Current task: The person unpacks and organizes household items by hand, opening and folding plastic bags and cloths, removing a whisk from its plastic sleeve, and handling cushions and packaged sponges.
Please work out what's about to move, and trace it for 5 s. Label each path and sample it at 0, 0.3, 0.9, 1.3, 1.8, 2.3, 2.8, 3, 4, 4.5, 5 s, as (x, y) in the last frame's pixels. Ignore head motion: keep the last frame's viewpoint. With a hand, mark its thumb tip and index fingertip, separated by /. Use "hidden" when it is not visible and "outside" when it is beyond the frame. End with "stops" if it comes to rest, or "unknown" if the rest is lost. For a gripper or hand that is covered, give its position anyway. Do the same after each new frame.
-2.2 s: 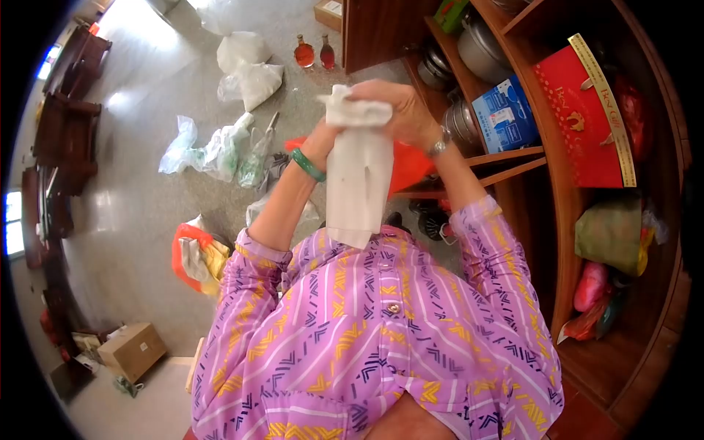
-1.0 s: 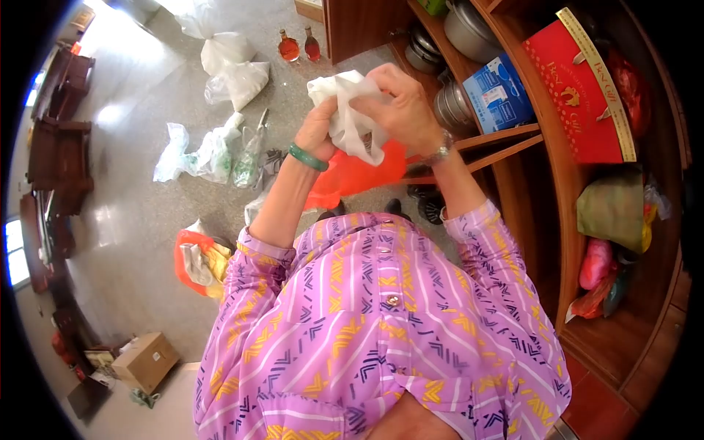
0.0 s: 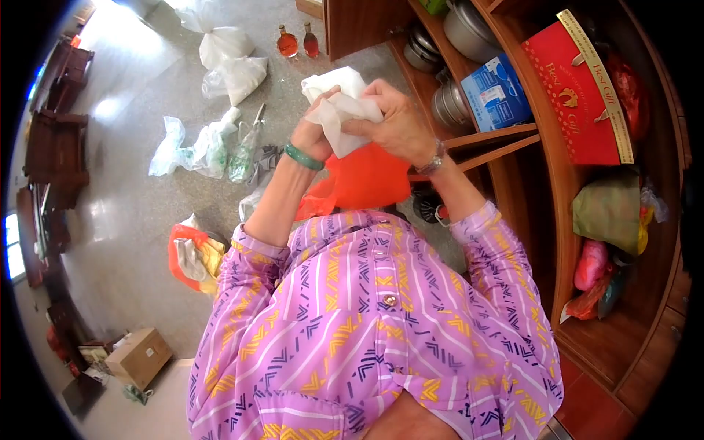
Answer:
white cloth: (341, 108) (350, 100) (365, 86) (336, 95) (270, 85) (258, 101) (221, 101) (225, 106) (249, 133) (294, 179) (307, 226)
red plastic bag: (361, 179) (364, 164) (332, 147) (347, 135) (357, 150) (345, 150) (327, 105) (320, 130) (341, 113) (313, 138) (298, 192)
left hand: (327, 91)/(347, 85) (339, 90)/(354, 84) (355, 102)/(357, 84) (346, 93)/(346, 80) (253, 94)/(266, 82) (252, 115)/(270, 98) (212, 103)/(229, 84) (202, 110)/(228, 90) (259, 145)/(251, 102) (288, 190)/(282, 173) (302, 233)/(289, 221)
right hand: (346, 133)/(357, 120) (352, 120)/(376, 81) (364, 105)/(369, 79) (341, 120)/(354, 89) (344, 136)/(336, 105) (344, 102)/(337, 92) (288, 137)/(296, 81) (346, 92)/(326, 82) (367, 80)/(360, 77) (362, 87)/(375, 45) (331, 166)/(326, 151)

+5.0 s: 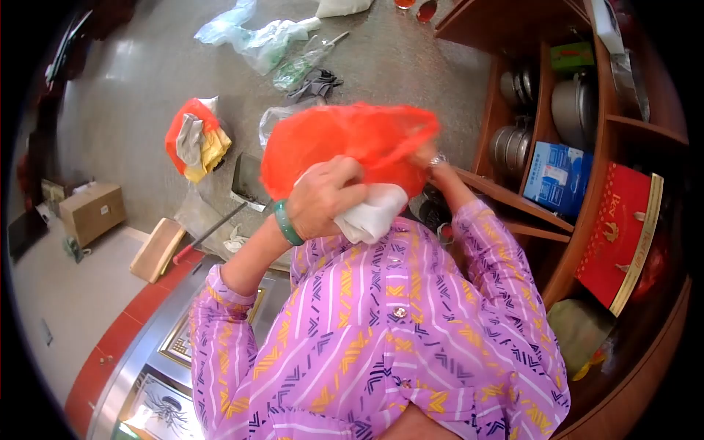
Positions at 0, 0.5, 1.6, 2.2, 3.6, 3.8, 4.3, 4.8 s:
white cloth: (371, 212) (327, 189) (353, 143) (289, 165) (297, 133) (297, 131) (287, 121) (226, 59)
red plastic bag: (347, 143) (387, 115) (410, 145) (370, 148) (261, 152) stops
clear plastic bag with green print: (299, 66) (299, 66) (299, 66) (299, 66) (299, 66) (299, 66) (276, 61) (211, 54)
metal whisk: (324, 46) (324, 46) (324, 46) (324, 46) (324, 46) (323, 53) (306, 48) (262, 30)
left hand: (359, 215)/(356, 196) (322, 197)/(317, 183) (360, 143)/(361, 126) (272, 159)/(293, 145) (291, 130)/(293, 137) (291, 129)/(295, 136) (280, 118)/(285, 127) (222, 58)/(224, 59)
right hand: (398, 143)/(400, 125) (452, 92)/(446, 85) (459, 119)/(463, 99) (399, 137)/(400, 116) (328, 42)/(327, 41) (330, 47)/(325, 46) (309, 47)/(315, 48) (262, 26)/(273, 29)

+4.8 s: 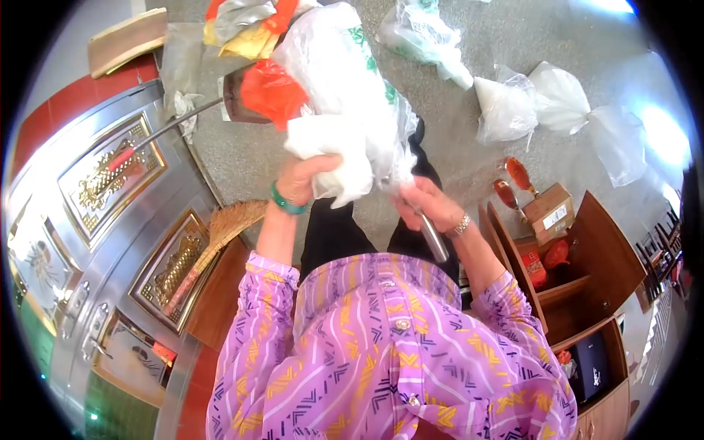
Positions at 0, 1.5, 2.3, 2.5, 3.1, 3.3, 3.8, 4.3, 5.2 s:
white cloth: (332, 154) (246, 237) (69, 254) (72, 326) (97, 416) (104, 434) hidden hidden (118, 258)
clear plastic bag with green print: (347, 77) (245, 96) (191, 163) (170, 212) (147, 281) (140, 295) (78, 275) (64, 193) (68, 122)
metal whisk: (398, 185) (316, 244) (288, 275) (272, 315) (268, 362) (284, 376) (254, 422) (201, 356) (166, 289)
left hand: (331, 152)/(336, 130) (238, 241)/(256, 207) unknown
right hand: (404, 187)/(400, 202) (321, 277)/(334, 220) (335, 312)/(311, 265) (323, 358)/(316, 313) (321, 394)/(315, 364) (329, 402)/(329, 376) (303, 434)/(318, 423) unknown

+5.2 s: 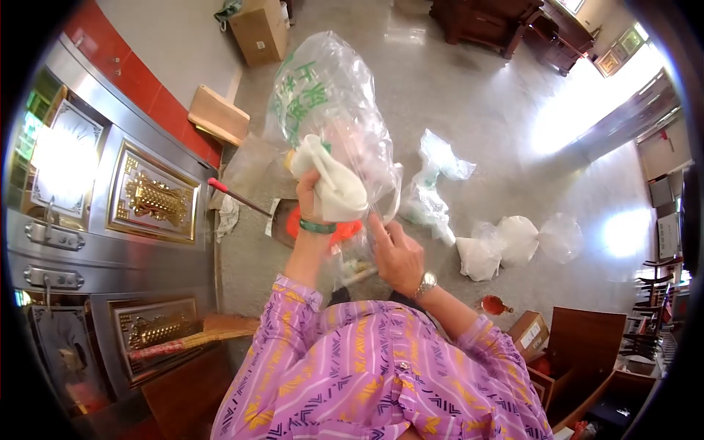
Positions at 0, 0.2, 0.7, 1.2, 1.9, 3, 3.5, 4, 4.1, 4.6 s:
white cloth: (330, 181) (318, 215) (326, 239) (326, 258) (311, 272) (303, 285) (307, 290) (295, 285) (295, 285) (296, 271)
clear plastic bag with green print: (332, 115) (329, 120) (357, 148) (357, 177) (340, 189) (311, 202) (313, 214) (315, 211) (319, 211) (321, 214)
metal whisk: (368, 203) (355, 216) (354, 210) (352, 224) (340, 225) (310, 232) (313, 239) (305, 244) (305, 244) (309, 250)
left hand: (314, 170)/(327, 154) (304, 179)/(331, 167) (329, 188)/(357, 185) (341, 202)/(366, 203) (329, 216)/(352, 216) (313, 227)/(334, 219) (313, 230)/(334, 220) (300, 233)/(320, 222) (300, 233)/(319, 221) (300, 242)/(305, 223)
right hand: (382, 244)/(377, 216) (386, 251)/(382, 230) (452, 105)/(446, 84) (404, 141)/(397, 124) (418, 133)/(412, 129) (352, 157)/(346, 144) (342, 167)/(335, 159) (359, 160)/(357, 155) (362, 159)/(361, 155) (361, 179)/(361, 177)

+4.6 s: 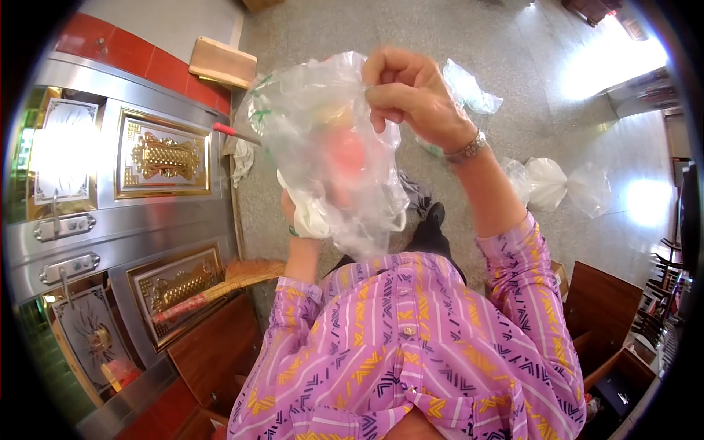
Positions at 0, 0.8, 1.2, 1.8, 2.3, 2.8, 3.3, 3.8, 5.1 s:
white cloth: (308, 211) (313, 191) (289, 205) (233, 201) (241, 162) (263, 142) (246, 151) (315, 165) (317, 184)
clear plastic bag with green print: (330, 143) (333, 147) (295, 146) (209, 138) (244, 82) (313, 152) (316, 168) (294, 135) (335, 175)
metal whisk: (321, 187) (334, 203) (315, 206) (269, 205) (326, 134) (345, 153) (369, 182) (377, 149) (409, 195)
left hand: (310, 178)/(316, 156) (302, 173)/(317, 153) (271, 189)/(283, 177) (210, 198)/(215, 182) (224, 163)/(227, 140) (234, 135)/(245, 114) (236, 142)/(243, 126) (317, 176)/(307, 157) (305, 173)/(305, 172)
right hand: (374, 95)/(374, 93) (373, 103)/(366, 102) (368, 110)/(362, 108) (311, 234)/(309, 205) (342, 181)/(348, 158) (387, 176)/(380, 122) (378, 190)/(377, 176) (381, 144)/(391, 160) (421, 219)/(431, 219)

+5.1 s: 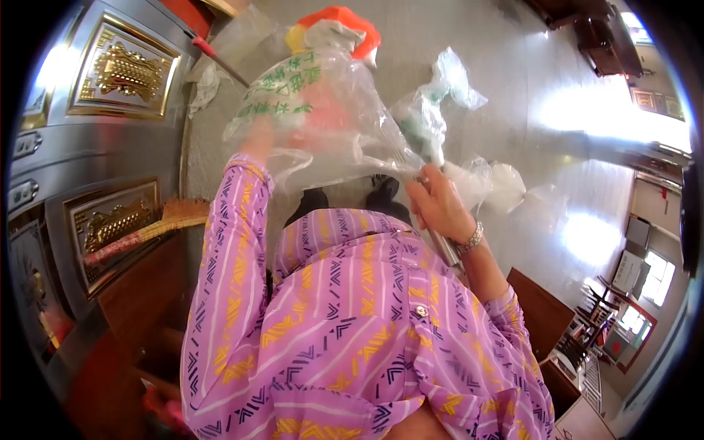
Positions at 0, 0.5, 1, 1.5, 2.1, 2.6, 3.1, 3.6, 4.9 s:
white cloth: (288, 126) (307, 188) (362, 158) (371, 160) (374, 154) (376, 150) (377, 147) (375, 147) (432, 123)
clear plastic bag with green print: (319, 119) (339, 177) (384, 147) (382, 152) (380, 155) (378, 157) (373, 156) (367, 157) (414, 128)
metal whisk: (405, 159) (398, 199) (421, 166) (409, 169) (375, 196) (374, 182) (376, 166) (369, 167) (412, 170)
left hand: (279, 111)/(278, 111) (297, 188)/(294, 189) (366, 149)/(364, 147) (375, 151)/(373, 150) (376, 153)/(374, 152) (367, 158)/(366, 158) (362, 160)/(363, 160) (370, 150)/(371, 148) (411, 123)/(409, 115)
right hand: (412, 187)/(420, 190) (402, 206)/(408, 211) (426, 167)/(426, 175) (412, 167)/(411, 175) (398, 179)/(400, 179) (407, 184)/(409, 187) (395, 172)/(400, 171) (381, 155)/(390, 156) (444, 147)/(430, 135)

